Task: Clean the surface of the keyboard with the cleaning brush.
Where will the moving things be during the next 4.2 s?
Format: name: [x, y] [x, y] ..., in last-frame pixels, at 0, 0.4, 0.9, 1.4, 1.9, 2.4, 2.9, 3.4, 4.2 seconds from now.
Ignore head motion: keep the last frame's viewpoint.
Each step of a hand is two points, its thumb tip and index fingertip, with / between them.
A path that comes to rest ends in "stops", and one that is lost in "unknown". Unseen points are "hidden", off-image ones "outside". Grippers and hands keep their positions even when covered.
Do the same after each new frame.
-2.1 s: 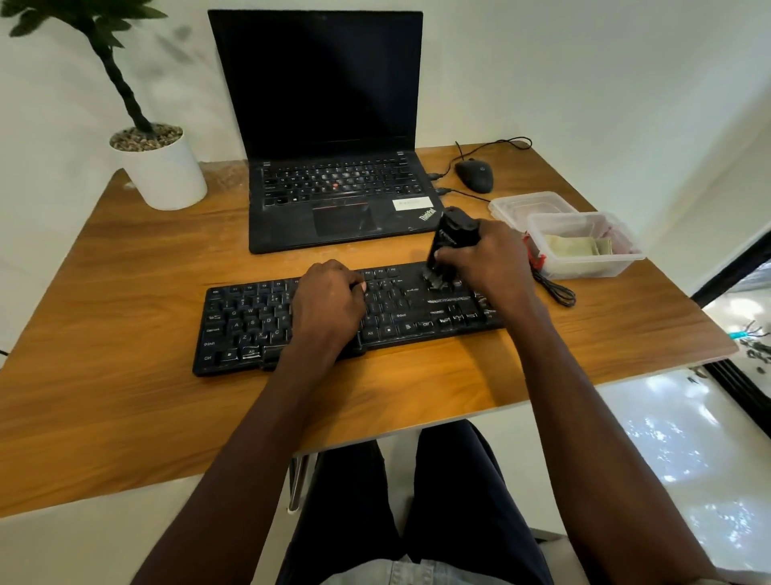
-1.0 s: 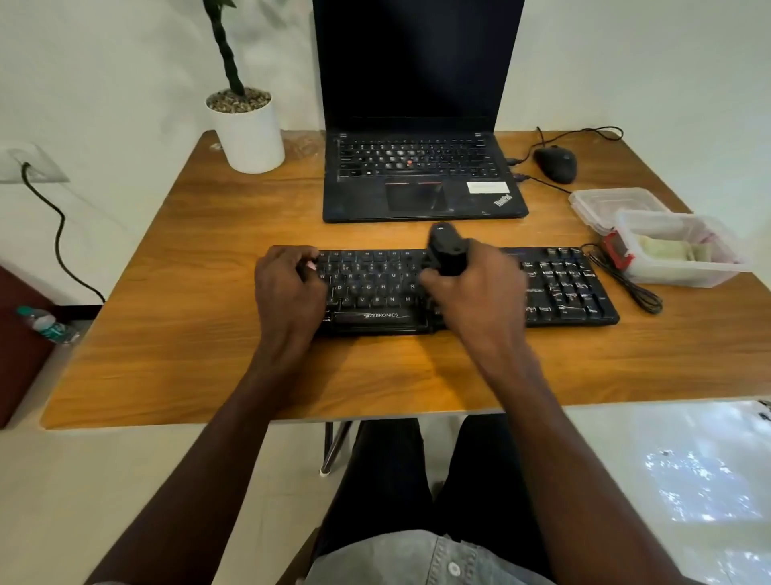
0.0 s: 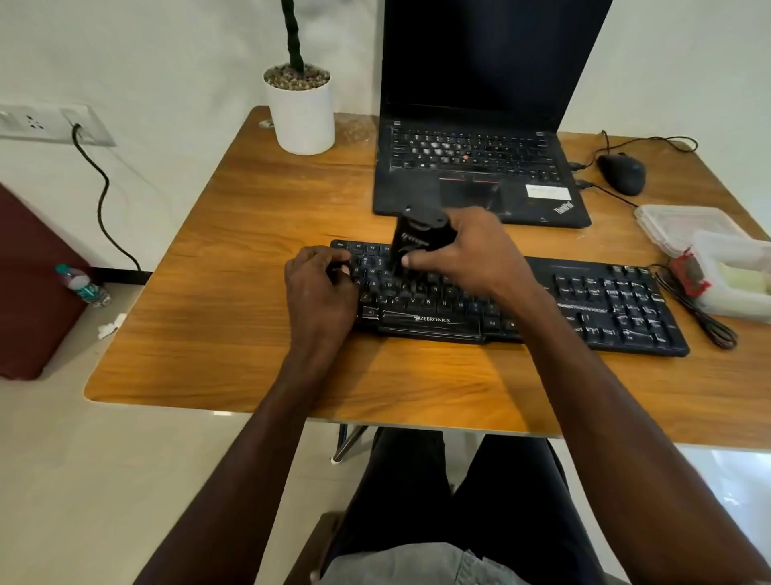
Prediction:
black cleaning brush: [418, 239] [389, 244] [361, 251] [361, 233] [356, 211] [379, 202] [419, 202] [409, 232] [368, 272]
left hand: [337, 271]/[346, 254] [327, 273]/[338, 253] [318, 282]/[328, 254] [326, 267]/[324, 252] [324, 271]/[321, 260] [323, 267]/[332, 258] [325, 257]/[331, 264] [326, 275]/[336, 247] [326, 267]/[339, 238]
right hand: [406, 261]/[412, 239] [380, 261]/[388, 243] [356, 263]/[367, 251] [357, 241]/[369, 235] [347, 220]/[363, 214] [365, 213]/[380, 202] [404, 206]/[420, 190] [390, 246]/[404, 231] [363, 302]/[365, 278]

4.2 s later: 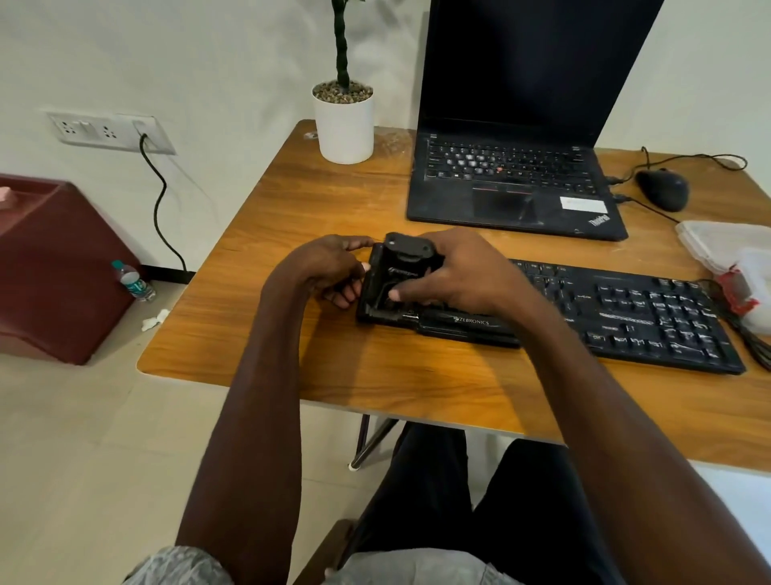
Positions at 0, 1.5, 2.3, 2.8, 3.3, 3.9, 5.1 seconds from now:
black cleaning brush: [402, 268] [537, 264] [617, 282] [564, 296] [669, 295] [699, 303] [744, 320]
left hand: [361, 267]/[374, 241] [388, 237]/[379, 246] [467, 271]/[471, 278] [514, 285]/[500, 284] [518, 306]/[518, 292] [563, 322]/[562, 306] [643, 358]/[634, 345]
right hand: [396, 296]/[399, 274] [510, 259]/[535, 257] [588, 277]/[617, 275] [542, 302]/[564, 296] [643, 291]/[662, 292] [674, 303]/[689, 301] [734, 325]/[742, 322]

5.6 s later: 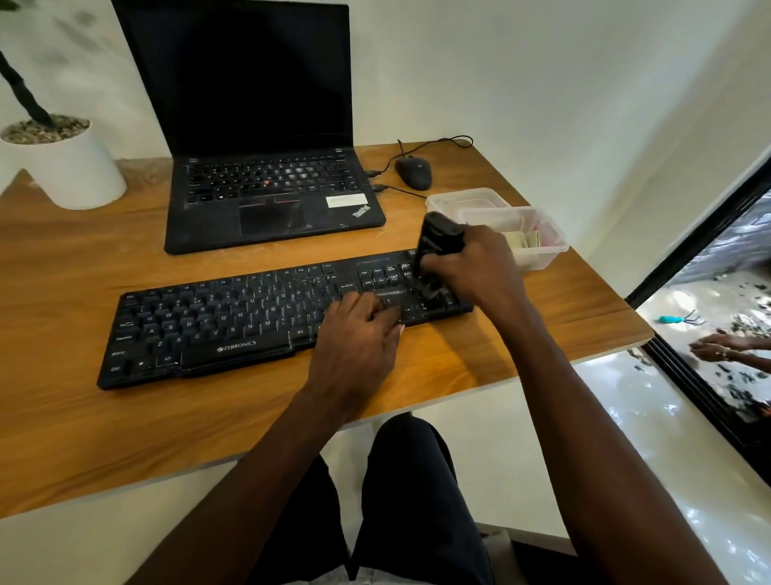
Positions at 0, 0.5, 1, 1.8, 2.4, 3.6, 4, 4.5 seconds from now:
black cleaning brush: [436, 248] [445, 237] [395, 252] [362, 244] [328, 246] [275, 241] [260, 242] [381, 221]
left hand: [397, 325]/[390, 309] [396, 324]/[390, 307] [392, 326]/[374, 316] [330, 314]/[322, 309] [324, 312]/[317, 305] [267, 309]/[261, 301] [266, 311]/[257, 305] [351, 296]/[344, 294]
right hand: [422, 254]/[437, 249] [426, 243]/[443, 239] [381, 263]/[395, 253] [348, 253]/[362, 237] [323, 255]/[336, 243] [260, 252]/[282, 243] [246, 250]/[265, 242] [365, 225]/[381, 221]

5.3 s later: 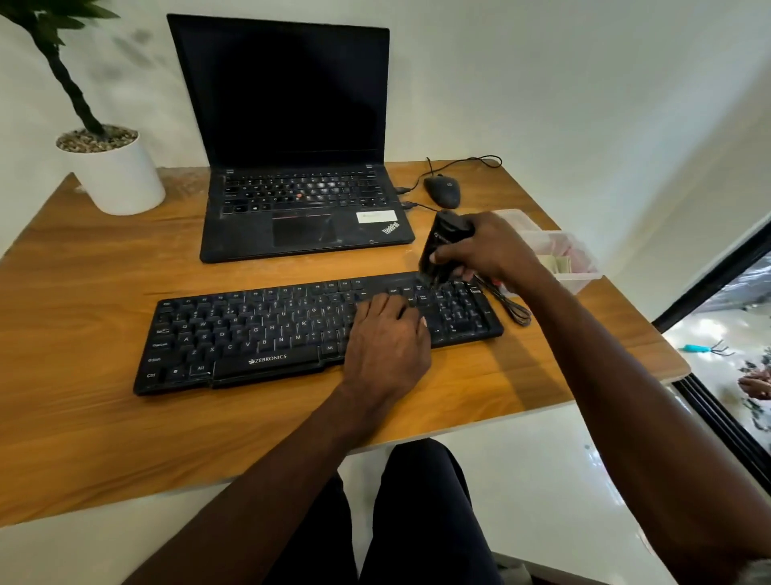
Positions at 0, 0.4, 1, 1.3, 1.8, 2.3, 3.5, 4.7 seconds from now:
black cleaning brush: [443, 246] [468, 244] [458, 248] [458, 264] [486, 256] [508, 279] [479, 242] [449, 271]
left hand: [420, 321]/[411, 319] [442, 323]/[433, 321] [445, 333]/[432, 323] [446, 332]/[433, 323] [452, 331]/[434, 324] [451, 331]/[435, 324] [451, 331]/[435, 322] [431, 324]/[428, 317]
right hand: [437, 257]/[448, 242] [455, 254]/[469, 243] [448, 261]/[458, 244] [456, 279]/[461, 260] [482, 275]/[487, 259] [518, 299]/[510, 283] [480, 261]/[481, 240] [436, 279]/[449, 268]

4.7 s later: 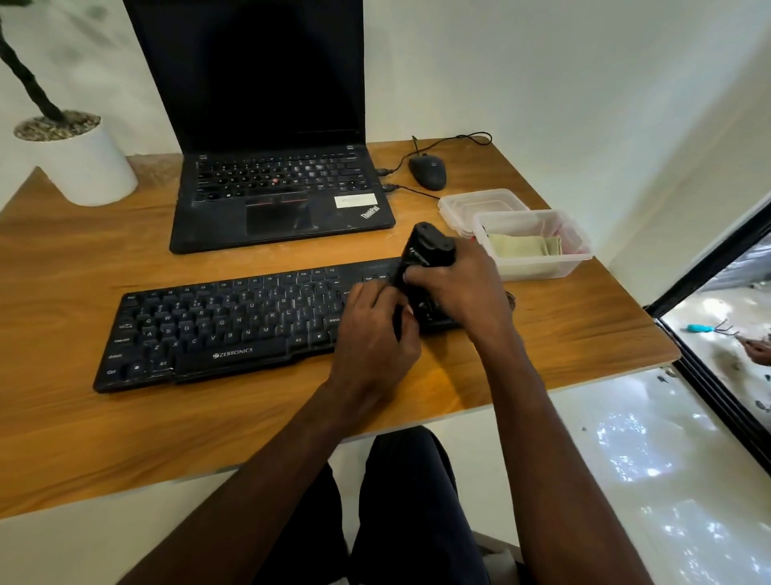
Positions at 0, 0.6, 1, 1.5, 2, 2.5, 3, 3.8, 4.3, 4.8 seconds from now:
black cleaning brush: [422, 257] [428, 248] [419, 238] [425, 269] [429, 250] [415, 241] [429, 274] [440, 244] [460, 251] [472, 266]
left hand: [404, 313]/[402, 305] [374, 316]/[365, 307] [365, 315]/[362, 307] [358, 314]/[360, 305] [340, 321]/[340, 293] [340, 320]/[343, 296] [354, 311]/[354, 299] [405, 331]/[388, 305] [411, 336]/[389, 302] [413, 335]/[391, 300]
right hand: [407, 266]/[423, 254] [406, 256]/[424, 250] [398, 243]/[421, 231] [404, 275]/[425, 264] [417, 262]/[428, 237] [398, 247]/[417, 224] [411, 283]/[427, 264] [422, 250]/[441, 234] [440, 258]/[461, 248] [457, 260]/[479, 251]

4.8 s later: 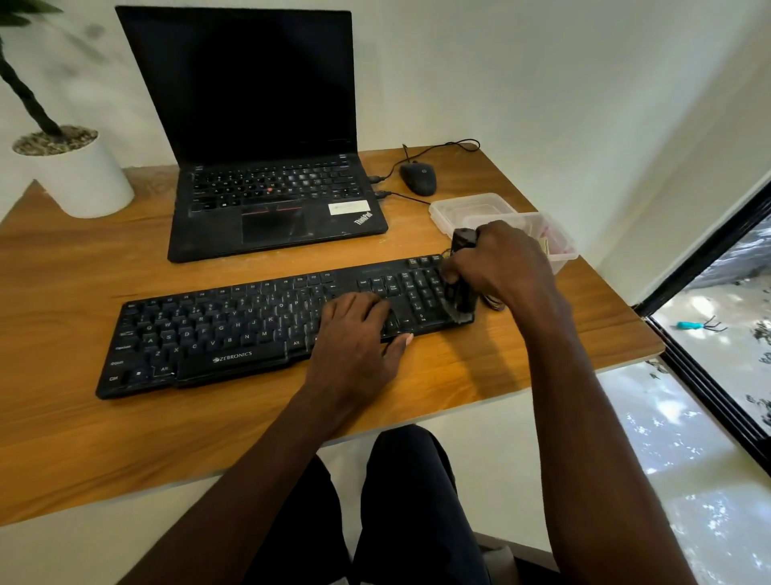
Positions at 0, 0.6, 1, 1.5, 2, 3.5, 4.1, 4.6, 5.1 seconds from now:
black cleaning brush: [461, 268] [442, 236] [448, 231] [451, 237] [463, 248] [482, 234] [455, 235] [380, 239] [310, 250]
left hand: [407, 335]/[385, 303] [432, 335]/[404, 307] [441, 330]/[413, 302] [442, 330]/[414, 302] [442, 329]/[412, 301] [443, 329]/[413, 300] [445, 328]/[413, 299] [407, 335]/[375, 306] [359, 344]/[323, 311]
right hand: [447, 262]/[468, 253] [426, 246]/[444, 231] [433, 244]/[449, 232] [436, 249]/[453, 238] [448, 256]/[465, 248] [467, 242]/[485, 233] [441, 246]/[456, 238] [368, 247]/[382, 235] [300, 253]/[318, 246]

